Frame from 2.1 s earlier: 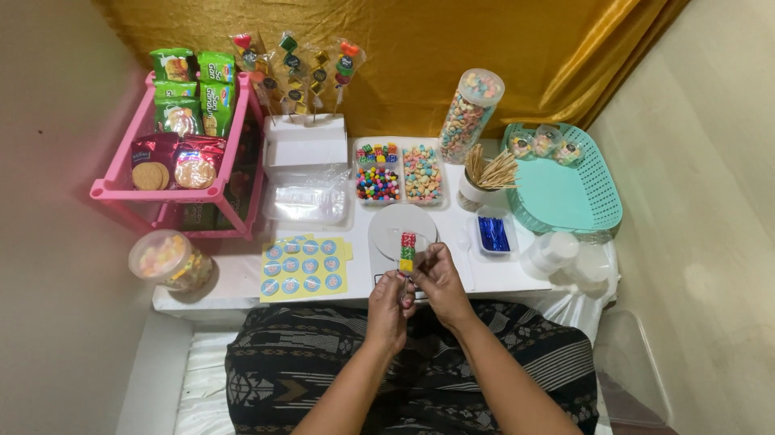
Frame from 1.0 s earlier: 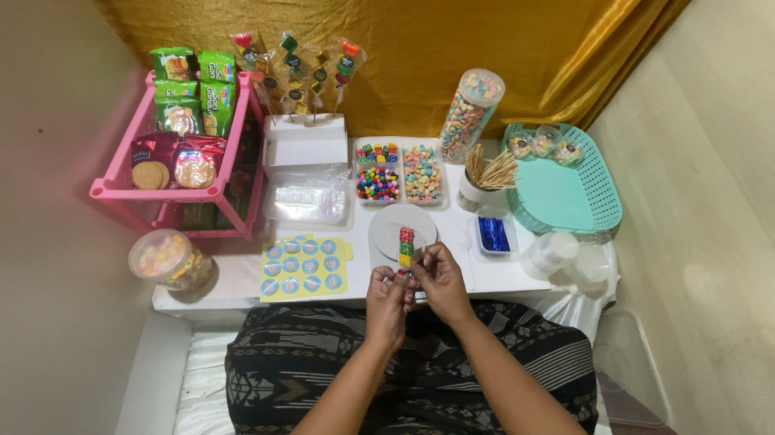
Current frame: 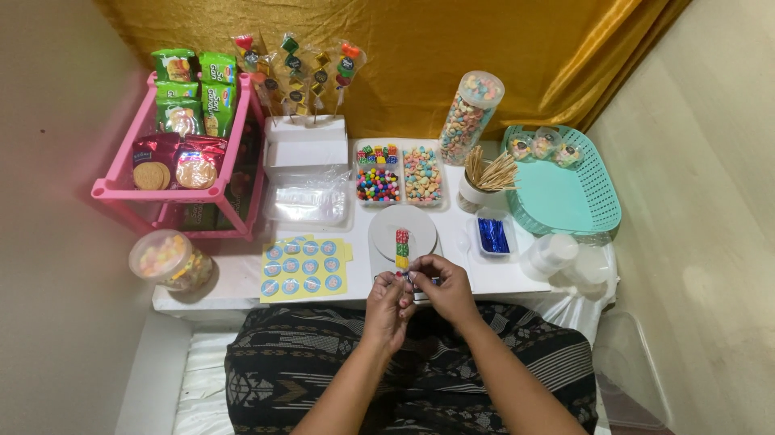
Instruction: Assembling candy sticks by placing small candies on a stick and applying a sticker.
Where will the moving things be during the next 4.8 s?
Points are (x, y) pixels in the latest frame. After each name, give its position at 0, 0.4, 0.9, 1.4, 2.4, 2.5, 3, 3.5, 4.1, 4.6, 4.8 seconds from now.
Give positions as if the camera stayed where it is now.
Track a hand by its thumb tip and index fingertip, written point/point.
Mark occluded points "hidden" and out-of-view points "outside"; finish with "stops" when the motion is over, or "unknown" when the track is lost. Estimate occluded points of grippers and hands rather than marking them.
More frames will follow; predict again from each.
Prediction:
colorful candy stick in clear wrapper: (402, 253) (399, 251) (403, 252) (419, 265) (413, 269) (411, 270) (407, 266) (410, 236) (410, 230) (405, 229) (405, 225)
left hand: (400, 276)/(389, 278) (400, 277)/(390, 277) (400, 274)/(389, 277) (410, 278)/(399, 282) (396, 254)/(393, 244) (400, 257)/(400, 249) (393, 248)/(397, 249) (394, 224)/(394, 223) (401, 233)/(402, 218) (400, 237)/(401, 221) (398, 229)/(400, 214)
right hand: (411, 277)/(412, 269) (408, 275)/(406, 267) (410, 267)/(408, 269) (415, 283)/(407, 279) (421, 254)/(418, 251) (419, 254)/(417, 251) (422, 245)/(418, 245) (422, 222)/(420, 220) (412, 236)/(409, 223) (409, 236)/(406, 224) (406, 231)/(405, 219)

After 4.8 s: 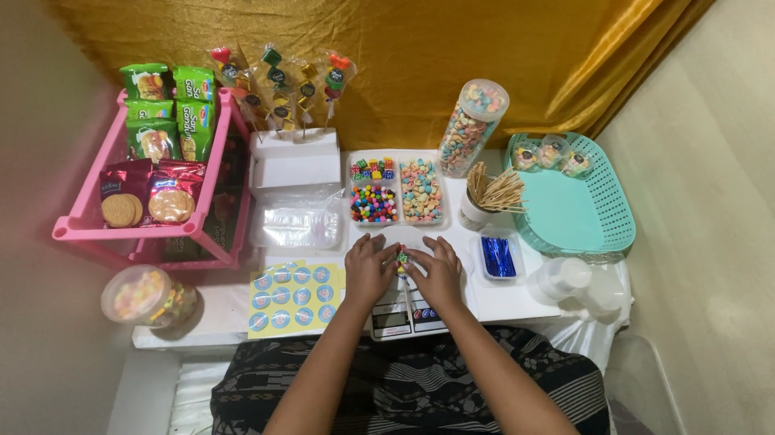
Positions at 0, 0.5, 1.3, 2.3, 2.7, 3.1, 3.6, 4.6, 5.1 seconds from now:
round blue sticker: (321, 274) (321, 274) (321, 274) (321, 274) (321, 274) (321, 274) hidden hidden (392, 282)
left hand: (395, 263)/(398, 247) (384, 291)/(405, 278) (397, 282)/(407, 280) (371, 307)/(383, 289) (376, 312)/(386, 297) (373, 307)/(382, 292) (321, 272)/(326, 267) (326, 281)/(323, 280) (383, 292)/(381, 284)
right hand: (404, 266)/(403, 252) (415, 301)/(418, 286) (403, 306)/(400, 310) (425, 332)/(418, 321) (429, 331)/(420, 324) (433, 315)/(424, 310) (430, 320)/(419, 313) (430, 322)/(419, 316) (400, 294)/(401, 285)

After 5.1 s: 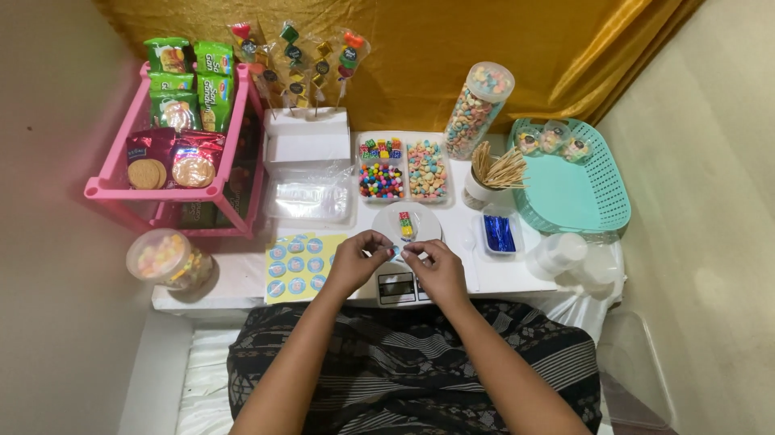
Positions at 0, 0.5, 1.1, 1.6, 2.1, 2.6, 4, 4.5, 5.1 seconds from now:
round blue sticker: (397, 253) (401, 255) (410, 240) (410, 215) stops
left hand: (390, 256)/(389, 248) (392, 251)/(393, 254) (398, 238)/(398, 238) (388, 223)/(392, 217) (393, 221)/(397, 215) (397, 222)/(400, 218) stops
right hand: (406, 256)/(408, 249) (409, 258)/(409, 256) (421, 243)/(419, 243) (421, 217)/(420, 220) (415, 218)/(414, 220) (415, 220)/(414, 223) (413, 220)/(410, 216) (409, 226)/(410, 221) (409, 225)/(410, 221)

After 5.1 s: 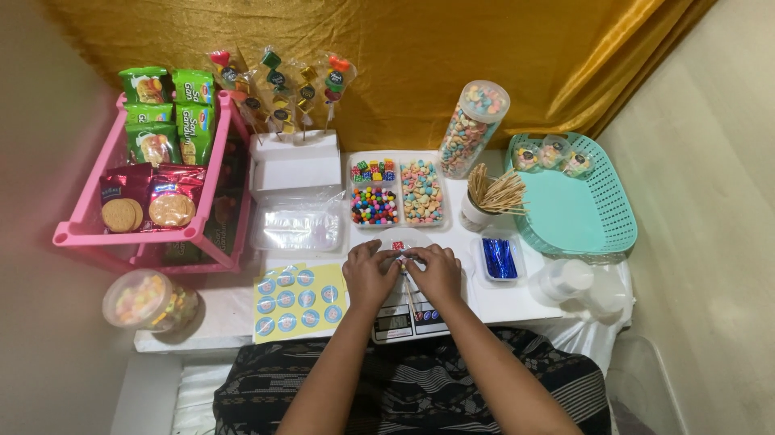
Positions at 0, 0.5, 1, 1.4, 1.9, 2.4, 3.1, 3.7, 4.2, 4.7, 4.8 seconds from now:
left hand: (397, 262)/(398, 255) (398, 264)/(399, 256) (397, 264)/(398, 257) (397, 265)/(397, 257) (396, 264)/(397, 257) (397, 265)/(397, 256) (400, 270)/(388, 243) (401, 273)/(384, 244) (412, 270)/(401, 255) stops
right hand: (406, 262)/(407, 257) (410, 265)/(407, 259) (420, 277)/(407, 266) (428, 278)/(408, 266) (429, 270)/(409, 259) (422, 258)/(420, 248) (408, 260)/(414, 249) (414, 252)/(414, 249) (423, 246)/(423, 232) (420, 264)/(424, 259) (421, 267)/(425, 263)

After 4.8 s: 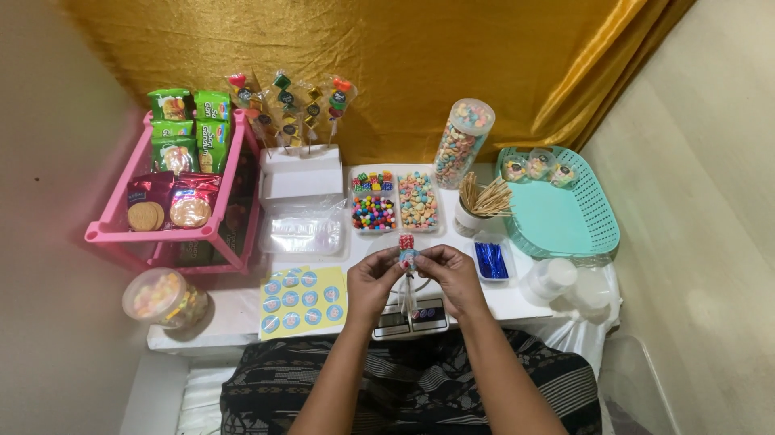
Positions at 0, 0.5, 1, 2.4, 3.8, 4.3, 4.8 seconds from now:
colorful candy stick in clear wrapper: (408, 257) (411, 259) (410, 262) (411, 263) (413, 285) (419, 287) (412, 282)
round blue sticker: (407, 256) (411, 259) (412, 262) (412, 260) (417, 284) (420, 287) (415, 282)
left hand: (409, 265)/(400, 248) (414, 266)/(405, 249) (412, 261)/(405, 251) (410, 263)/(403, 251) (413, 291)/(409, 283) (419, 295)/(414, 287) (410, 288)/(407, 282)
right hand: (416, 260)/(420, 257) (417, 254)/(419, 251) (414, 251)/(411, 238) (415, 262)/(417, 252) (410, 288)/(413, 280) (416, 278)/(419, 281) (414, 290)/(421, 270)

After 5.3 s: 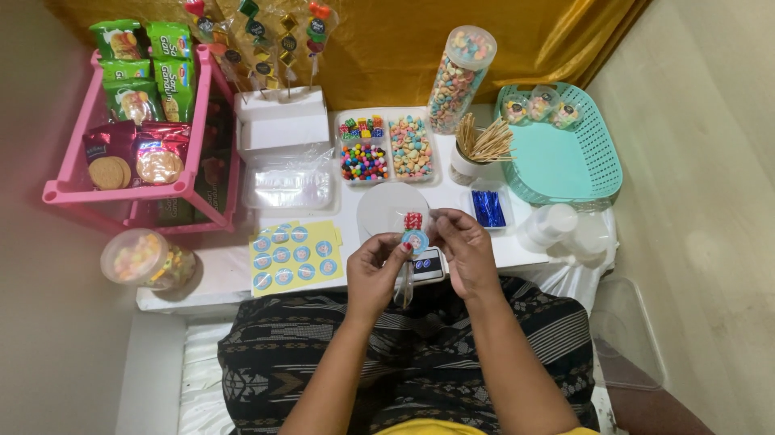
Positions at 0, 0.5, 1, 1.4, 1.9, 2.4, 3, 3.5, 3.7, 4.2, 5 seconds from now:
colorful candy stick in clear wrapper: (412, 240) (419, 254) (398, 237) (369, 212) (373, 205) (370, 191) (368, 193) (342, 195) (356, 197) (338, 193) (362, 198)
round blue sticker: (415, 242) (422, 256) (401, 237) (372, 213) (375, 205) (371, 190) (369, 191) (343, 193) (357, 195) (339, 189) (364, 195)
left hand: (410, 244)/(407, 238) (417, 261)/(411, 252) (396, 241)/(394, 238) (369, 224)/(363, 217) (382, 227)/(378, 224) (384, 213)/(380, 207) (386, 213)/(379, 205) (369, 204)/(358, 203) (381, 208)/(369, 208) (364, 205)/(356, 208) (381, 219)/(374, 218)
right hand: (438, 219)/(432, 211) (427, 222)/(417, 205) (445, 205)/(430, 187) (392, 271)/(391, 243) (399, 261)/(399, 245) (397, 250)/(387, 235) (398, 231)/(396, 218) (388, 243)/(391, 227) (390, 244)/(390, 235) (404, 246)/(408, 229) (406, 247)/(416, 236)

